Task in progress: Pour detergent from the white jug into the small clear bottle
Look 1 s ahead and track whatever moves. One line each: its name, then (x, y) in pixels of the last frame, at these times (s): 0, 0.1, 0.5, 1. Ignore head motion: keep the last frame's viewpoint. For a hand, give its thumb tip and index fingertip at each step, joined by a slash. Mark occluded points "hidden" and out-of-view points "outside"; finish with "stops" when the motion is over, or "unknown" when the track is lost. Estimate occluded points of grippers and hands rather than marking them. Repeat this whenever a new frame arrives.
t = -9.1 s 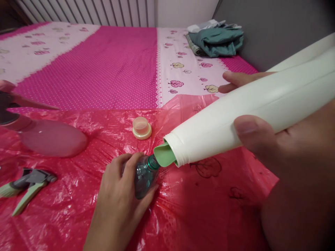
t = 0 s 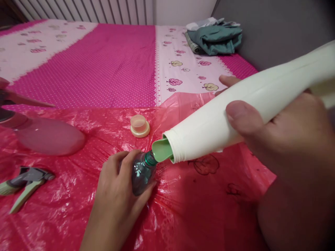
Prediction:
white detergent jug with green spout: (247, 105) (243, 106) (217, 118) hidden
right hand: (229, 98)/(216, 94) (225, 98)/(215, 100) (209, 97)/(203, 106) unknown

